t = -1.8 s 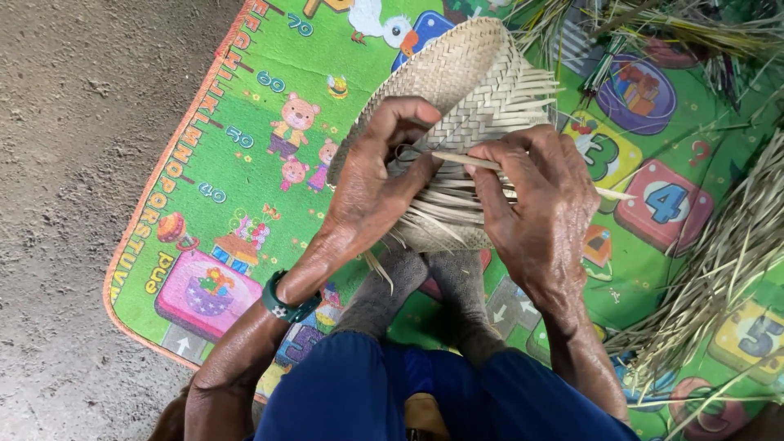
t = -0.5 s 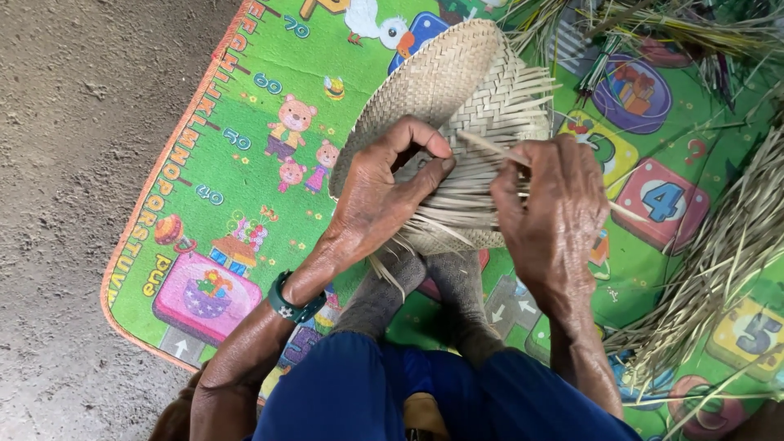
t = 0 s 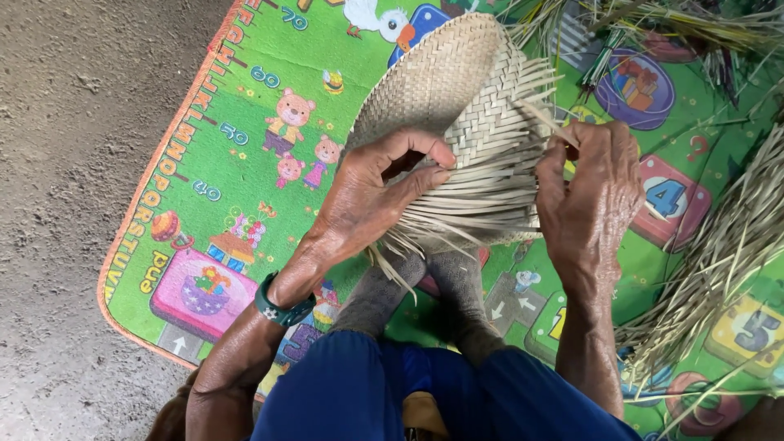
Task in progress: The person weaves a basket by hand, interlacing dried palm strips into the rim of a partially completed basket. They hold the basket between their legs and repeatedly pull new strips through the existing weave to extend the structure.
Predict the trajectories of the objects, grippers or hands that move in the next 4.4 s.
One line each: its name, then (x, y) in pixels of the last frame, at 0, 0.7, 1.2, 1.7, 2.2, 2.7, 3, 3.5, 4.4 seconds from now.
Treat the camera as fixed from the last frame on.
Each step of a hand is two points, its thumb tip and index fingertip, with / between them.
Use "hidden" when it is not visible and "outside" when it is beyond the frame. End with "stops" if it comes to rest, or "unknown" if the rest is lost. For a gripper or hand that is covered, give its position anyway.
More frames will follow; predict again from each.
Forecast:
thin pointed weaving stick: (586, 149) (562, 161) (552, 169) (550, 190) (558, 208) (588, 178) (603, 181) (609, 172) (554, 164)
left hand: (446, 170)/(448, 164) (448, 173)/(453, 152) (448, 180)/(457, 154) (455, 171)/(463, 161) (459, 172)/(455, 164) (428, 150)/(415, 147) (430, 154)/(423, 125) (433, 159)/(429, 115) (429, 170)/(441, 166)
right hand: (561, 148)/(570, 141) (523, 155)/(530, 140) (505, 164)/(512, 153) (500, 181)/(502, 175) (509, 186)/(499, 181) (517, 160)/(493, 152) (524, 167)/(491, 151) (522, 159)/(488, 153) (497, 177)/(496, 169)

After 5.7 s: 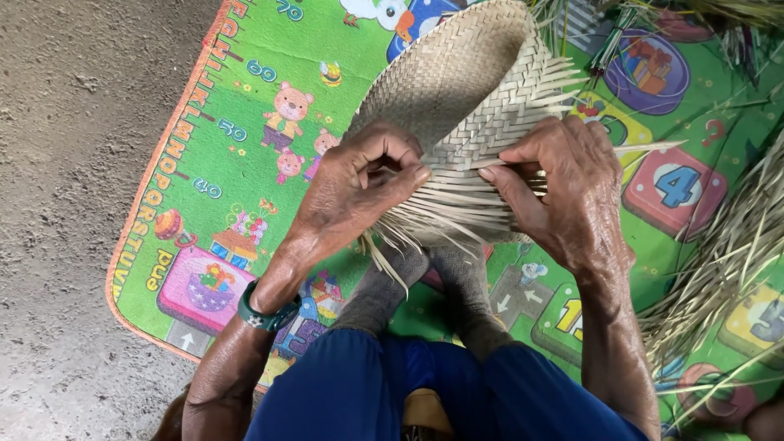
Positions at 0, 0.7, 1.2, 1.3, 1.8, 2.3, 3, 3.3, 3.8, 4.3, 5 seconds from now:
thin pointed weaving stick: (561, 156) (574, 156) (581, 160) (571, 165) (542, 199) (537, 214) (555, 200) (580, 176) (615, 177) (635, 166) (593, 187)
left hand: (428, 173)/(413, 178) (424, 171)/(413, 180) (437, 166)/(422, 173) (438, 164)/(425, 172) (442, 166)/(425, 143) (460, 180)/(442, 141) (460, 194)/(469, 186) (453, 189)/(472, 187) (458, 193)/(471, 171) (451, 190)/(465, 172) (444, 196)/(462, 166)
right hand: (484, 163)/(510, 159) (467, 169)/(516, 162) (459, 174)/(527, 164) (479, 168)/(527, 156) (482, 175)/(481, 164) (479, 183)/(479, 177) (512, 188)/(518, 182) (547, 168)/(556, 154) (560, 173)/(564, 159) (587, 153)/(608, 104) (518, 173)/(508, 173)

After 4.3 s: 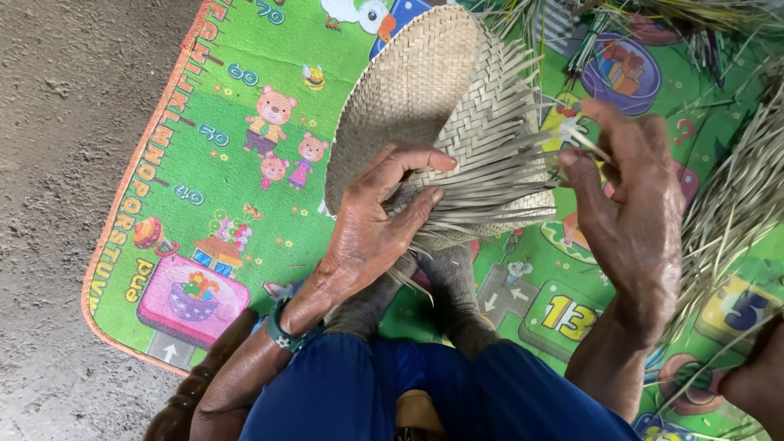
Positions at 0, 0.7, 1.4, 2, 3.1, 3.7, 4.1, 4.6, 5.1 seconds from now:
thin pointed weaving stick: (612, 162) (573, 183) (591, 200) (583, 161) (535, 149) (542, 149) (546, 147) (555, 145) (561, 145)
left hand: (436, 189)/(450, 170) (430, 195)/(446, 165) (422, 168)/(430, 144) (402, 145)/(426, 135) (371, 147)/(387, 149) (408, 171)/(386, 180) (392, 170)/(385, 185) (399, 166)/(383, 182) (402, 166)/(387, 184)
right hand: (567, 150)/(585, 102) (501, 171)/(492, 171) (546, 172)/(516, 149) (499, 151)/(479, 145) (472, 147)/(471, 145) (468, 165)/(474, 155) (461, 157)/(477, 159) (455, 151)/(487, 159) (451, 156)/(493, 160)

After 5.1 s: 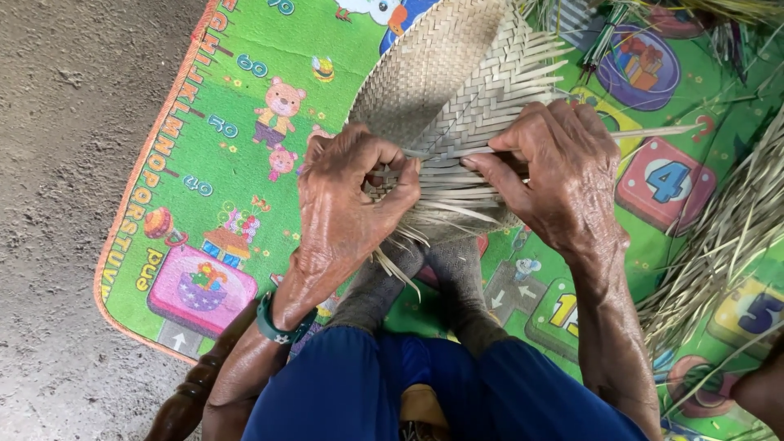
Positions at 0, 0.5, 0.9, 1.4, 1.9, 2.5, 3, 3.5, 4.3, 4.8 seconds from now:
thin pointed weaving stick: (576, 140) (584, 141) (549, 150) (546, 186) (542, 196) (652, 168) (691, 178) (603, 197) (613, 174) (603, 143)
left hand: (411, 159)/(395, 178) (424, 154)/(410, 162) (442, 157)/(423, 167) (444, 169)/(438, 169) (446, 192)/(433, 192) (434, 176)/(423, 180) (432, 170)/(444, 163) (413, 168)/(423, 160) (426, 158)/(413, 128) (429, 164)/(420, 127)
right hand: (462, 150)/(505, 154) (464, 158)/(518, 151) (472, 167)/(515, 145) (489, 167)/(485, 157) (488, 187)/(500, 183) (616, 143)/(620, 149) (694, 175)/(689, 165) (535, 183)/(538, 181) (560, 150)/(510, 151) (530, 141)/(503, 141)

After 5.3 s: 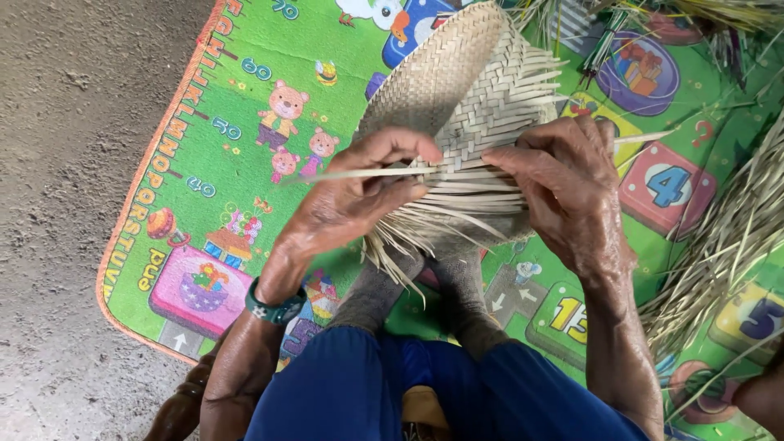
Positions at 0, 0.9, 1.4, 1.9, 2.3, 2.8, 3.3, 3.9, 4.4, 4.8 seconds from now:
woven palm basket: (458, 125) (466, 128) (472, 126) (474, 128) (474, 128) (478, 129) (481, 131) (482, 132) (476, 129) (471, 132)
thin pointed weaving stick: (564, 149) (568, 150) (579, 150) (587, 151) (586, 151) (589, 151) (593, 151) (605, 155) (577, 210) (540, 215)
left hand: (427, 186)/(435, 160) (429, 172)/(417, 180) (420, 169)/(411, 179) (425, 166)/(414, 179) (425, 174)/(410, 185) (439, 178)/(419, 193) (437, 171)/(420, 188) (451, 154)/(435, 168) (458, 162)/(443, 176) (453, 168)/(455, 168)
right hand: (506, 156)/(487, 153) (491, 157)/(503, 150) (490, 155)/(522, 156) (481, 159)/(529, 160) (478, 162)/(526, 158) (474, 159)/(526, 157) (481, 160)/(528, 156) (480, 164)/(545, 163) (532, 175)/(535, 185) (488, 182)/(492, 170)

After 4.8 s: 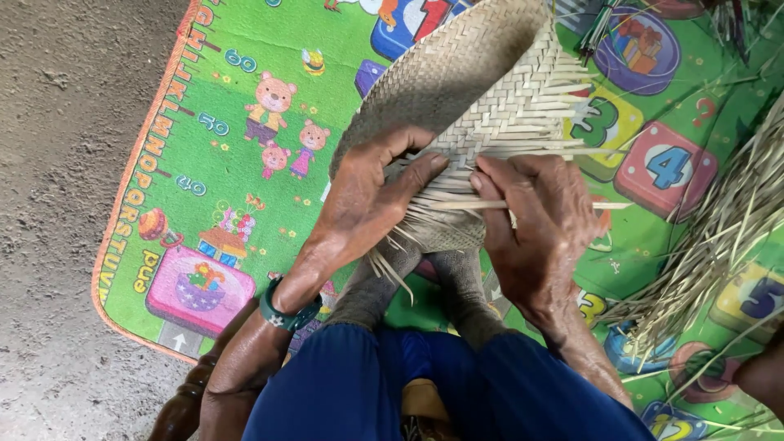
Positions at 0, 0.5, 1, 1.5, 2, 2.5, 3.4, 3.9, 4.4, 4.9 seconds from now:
thin pointed weaving stick: (534, 206) (533, 193) (627, 149) (655, 129) (715, 159) (607, 158) (616, 130) (566, 131) stops
left hand: (443, 158)/(445, 158) (459, 151)/(447, 165) (454, 164)/(444, 163) (454, 162)/(452, 137) (402, 148)/(452, 132) (417, 162)/(420, 161) (428, 155)/(405, 133) (405, 168)/(419, 162) (459, 177)/(453, 178) (404, 191)/(406, 187)
right hand: (480, 172)/(484, 160) (495, 166)/(491, 166) (595, 135)/(600, 129) (642, 102)/(637, 102) (727, 153)/(710, 152) (541, 135)/(518, 136) (541, 132)/(515, 130) (528, 126)/(507, 127) (509, 142)/(495, 150) (489, 145)/(498, 137)

